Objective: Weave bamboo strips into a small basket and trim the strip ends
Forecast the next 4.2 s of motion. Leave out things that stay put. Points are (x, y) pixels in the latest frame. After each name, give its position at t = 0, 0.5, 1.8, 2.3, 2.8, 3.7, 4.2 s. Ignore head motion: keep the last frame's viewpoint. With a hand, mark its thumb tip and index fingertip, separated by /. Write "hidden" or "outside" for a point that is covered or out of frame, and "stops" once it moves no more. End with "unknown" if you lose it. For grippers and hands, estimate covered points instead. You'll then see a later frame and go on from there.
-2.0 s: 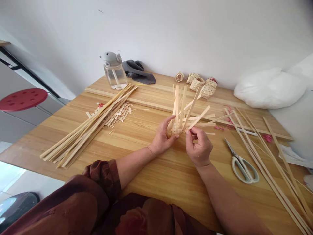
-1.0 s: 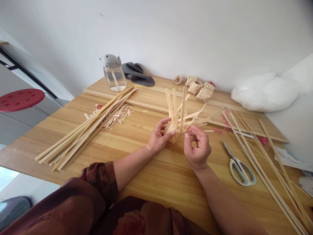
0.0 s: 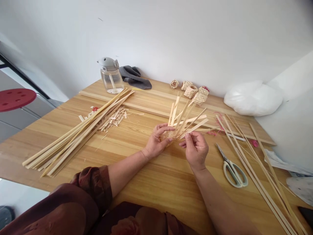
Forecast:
partly woven bamboo basket: (177, 129) (176, 128) (167, 127) (167, 130) (164, 127) (175, 135) (183, 138)
white-handled scissors: (230, 166) (230, 166) (230, 166) (230, 168) (225, 162) (208, 146) (209, 155)
left hand: (173, 139)/(173, 130) (172, 139)/(173, 131) (163, 127)/(160, 118) (160, 123)/(161, 121) (156, 121)/(163, 122) (169, 132)/(168, 125) (182, 149)/(185, 139)
right hand: (186, 133)/(187, 135) (183, 136)/(182, 137) (193, 146)/(192, 144) (230, 171)/(235, 169) unknown

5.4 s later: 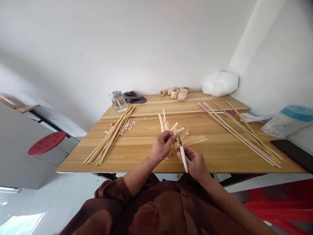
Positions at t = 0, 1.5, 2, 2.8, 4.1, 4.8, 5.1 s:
partly woven bamboo basket: (172, 142) (165, 145) (167, 146) (170, 145) (165, 141) (166, 137) (166, 133)
white-handled scissors: (182, 149) (177, 139) (180, 140) (180, 141) (195, 138) (193, 136) (191, 136)
left hand: (177, 135)/(175, 139) (175, 128)/(175, 133) (179, 130)/(179, 133) (179, 128)/(177, 131) (169, 126)/(165, 123) (163, 130)/(163, 128) (168, 137)/(169, 136)
right hand: (176, 154)/(177, 152) (175, 142)/(179, 147) (177, 144)/(181, 148) (176, 144)/(180, 148) (191, 141)/(190, 144) (185, 138)/(186, 138) (182, 138)/(183, 138)

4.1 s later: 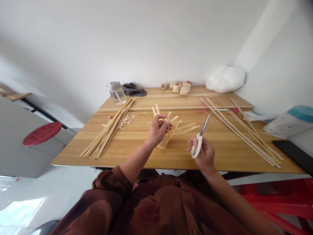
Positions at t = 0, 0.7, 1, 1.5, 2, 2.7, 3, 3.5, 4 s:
partly woven bamboo basket: (166, 137) (168, 133) (167, 129) (168, 131) (167, 129) stops
white-handled scissors: (200, 136) (198, 134) (196, 134) (194, 135) (192, 136) (184, 141) (183, 141) (179, 140) (179, 139)
left hand: (171, 122)/(167, 119) (164, 126)/(165, 124) (170, 134)/(171, 132) (169, 132)/(167, 132) (173, 134)/(175, 130) (180, 129)/(179, 128) (179, 127)/(178, 126) stops
right hand: (193, 139)/(192, 141) (188, 135)/(188, 136) (185, 136)/(186, 136) (183, 138)/(184, 137) (181, 139)/(182, 137) (177, 146)/(179, 144) (177, 146)/(179, 145) (173, 145)/(177, 146) (173, 143)/(178, 147)

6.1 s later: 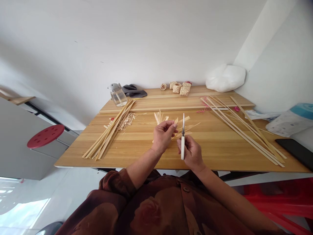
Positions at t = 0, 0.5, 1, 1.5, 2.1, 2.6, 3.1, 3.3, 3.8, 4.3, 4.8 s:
partly woven bamboo basket: (164, 126) (161, 128) (161, 129) (160, 126) (157, 130) (157, 131) stops
white-handled scissors: (183, 137) (199, 132) (196, 126) (198, 128) (185, 139) (183, 133) (182, 134) (183, 134) (187, 135) (181, 135) (181, 134)
left hand: (179, 123)/(175, 123) (168, 129)/(169, 129) (164, 132)/(166, 131) (172, 134)/(174, 135) (175, 125)/(177, 121) (176, 126)/(178, 119) (178, 126)/(178, 121) (178, 126)/(178, 120) (178, 121)/(178, 124) stops
right hand: (178, 140)/(180, 145) (192, 131)/(191, 133) (186, 127)/(187, 128) (187, 130)/(187, 130) (178, 144)/(181, 146) (178, 137)/(180, 141) (177, 137)/(180, 142) (177, 137)/(180, 141) (180, 138)/(183, 143) (174, 139)/(179, 143) (175, 137)/(178, 142)

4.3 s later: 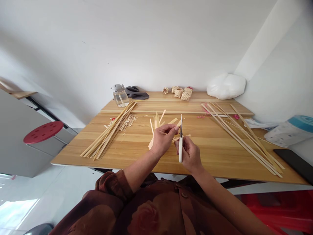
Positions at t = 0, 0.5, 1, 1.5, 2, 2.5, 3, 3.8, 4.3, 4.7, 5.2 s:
partly woven bamboo basket: (157, 135) (157, 136) (154, 136) (153, 132) (157, 128) (162, 135) (162, 137) (163, 139) (165, 139) (164, 139) (164, 136)
white-handled scissors: (181, 139) (181, 139) (181, 139) (185, 140) (175, 144) (173, 142) (174, 141) (174, 142) (173, 140) (172, 139) (178, 138)
left hand: (180, 127)/(179, 129) (180, 127)/(179, 130) (175, 126)/(175, 127) (166, 133)/(168, 132) (168, 128)/(168, 130) (170, 128)/(170, 126) (170, 128)/(172, 128) (173, 129)/(170, 127) (174, 127)/(171, 127) (173, 126)/(170, 127) (165, 127)/(165, 119)
right hand: (174, 143)/(179, 147) (176, 141)/(178, 146) (176, 141)/(180, 148) (176, 143)/(180, 145) (168, 149)/(173, 150) (167, 147)/(173, 149) (168, 144)/(173, 149) (169, 147)/(176, 149) (168, 143)/(174, 147) (167, 141)/(173, 146) (172, 141)/(175, 145)

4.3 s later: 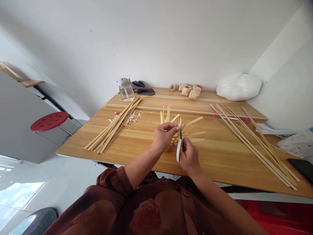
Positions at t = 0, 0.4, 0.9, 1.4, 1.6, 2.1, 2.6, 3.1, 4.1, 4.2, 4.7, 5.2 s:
partly woven bamboo basket: (172, 139) (171, 139) (171, 135) (172, 132) (174, 130) (174, 130) (174, 140) (173, 141) (174, 137) (174, 137) (171, 133) (170, 132)
white-handled scissors: (180, 140) (179, 139) (186, 139) (186, 138) (183, 139) (187, 140) (183, 139) (184, 140) (188, 143) (188, 143) (188, 144) (183, 141)
left hand: (183, 126)/(179, 126) (182, 126)/(178, 126) (173, 126)/(173, 118) (170, 130)/(178, 122) (174, 127)/(179, 120) (181, 123)/(180, 123) (183, 125)/(182, 120) (184, 127)/(183, 121) (182, 126)/(183, 124) (183, 126)/(183, 124) (185, 128)/(183, 129) (183, 126)/(183, 123)
right hand: (174, 143)/(180, 148) (174, 141)/(179, 147) (179, 141)/(182, 146) (180, 141)/(179, 142) (178, 141)/(178, 144) (181, 143)/(183, 146) (177, 142)/(182, 147) (177, 142)/(183, 148) (182, 145)/(184, 150) (182, 145)/(185, 151) (182, 146)/(183, 150) (177, 143)/(179, 147)

